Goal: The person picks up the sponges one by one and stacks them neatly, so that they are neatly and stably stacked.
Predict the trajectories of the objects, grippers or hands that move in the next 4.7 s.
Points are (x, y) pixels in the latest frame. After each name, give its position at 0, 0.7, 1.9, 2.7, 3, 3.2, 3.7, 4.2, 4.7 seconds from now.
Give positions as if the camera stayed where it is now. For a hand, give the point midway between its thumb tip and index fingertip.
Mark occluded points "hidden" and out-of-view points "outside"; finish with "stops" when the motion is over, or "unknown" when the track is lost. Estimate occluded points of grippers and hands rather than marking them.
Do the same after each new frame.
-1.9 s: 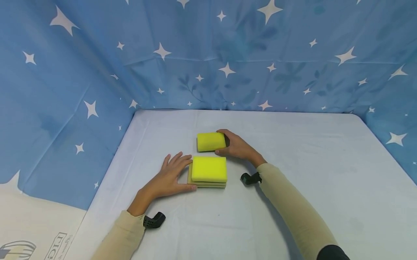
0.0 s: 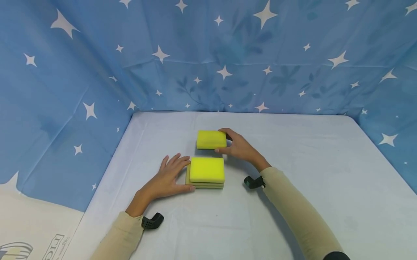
yellow sponge with dark scouring pad: (212, 139) (212, 138) (209, 149) (209, 160) (208, 162) stops
right hand: (220, 140) (220, 139) (219, 152) (217, 162) (217, 163) (217, 164) (217, 166) stops

